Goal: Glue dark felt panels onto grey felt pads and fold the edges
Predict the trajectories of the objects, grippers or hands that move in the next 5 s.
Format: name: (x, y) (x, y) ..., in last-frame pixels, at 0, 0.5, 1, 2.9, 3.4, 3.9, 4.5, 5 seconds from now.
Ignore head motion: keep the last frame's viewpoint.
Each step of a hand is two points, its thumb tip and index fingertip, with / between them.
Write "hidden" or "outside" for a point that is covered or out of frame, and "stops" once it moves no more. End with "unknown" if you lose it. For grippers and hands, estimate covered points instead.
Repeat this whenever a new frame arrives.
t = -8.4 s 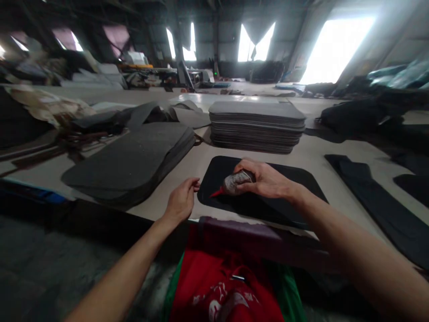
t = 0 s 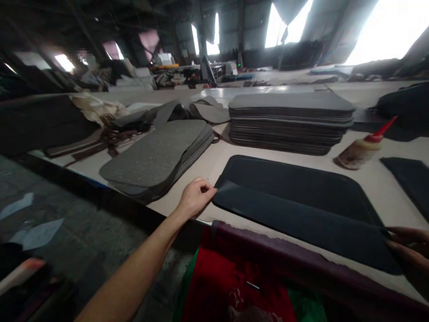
glue bottle with red nozzle: (359, 152) (359, 152) (359, 152) hidden (300, 178) (249, 190) (240, 188) (235, 185)
dark fabric strip: (298, 224) (298, 222) (289, 219) stops
left hand: (215, 190)/(212, 194) (215, 193)/(212, 196) (213, 186)/(214, 184) unknown

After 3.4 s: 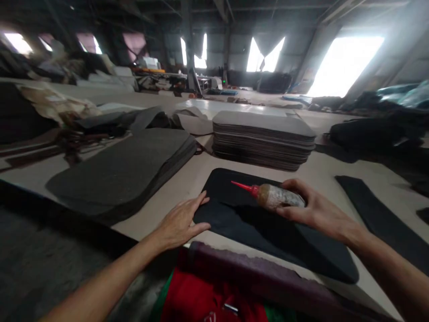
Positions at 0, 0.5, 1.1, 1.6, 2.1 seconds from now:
glue bottle with red nozzle: (276, 198) (229, 210) (221, 208) (216, 205) (234, 206)
right hand: (279, 210)/(278, 192) (234, 214)/(232, 203) (224, 211)/(223, 202) (219, 208)/(220, 201) (237, 210)/(235, 202)

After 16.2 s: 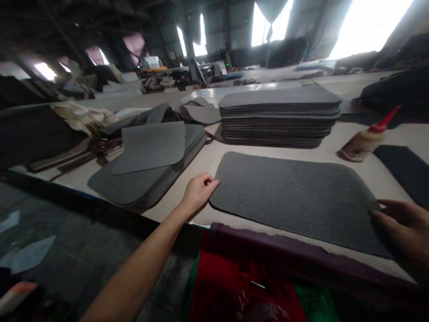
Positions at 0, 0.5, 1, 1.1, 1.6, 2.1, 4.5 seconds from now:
grey felt pad: (292, 197) (291, 194) (297, 194) (294, 193) (294, 193) (294, 193) outside
left hand: (218, 182)/(215, 187) (217, 184)/(214, 189) (230, 177)/(230, 173) (255, 185)/(255, 177) (262, 192)/(256, 172) (241, 184)/(240, 175) (215, 35)/(214, 41)

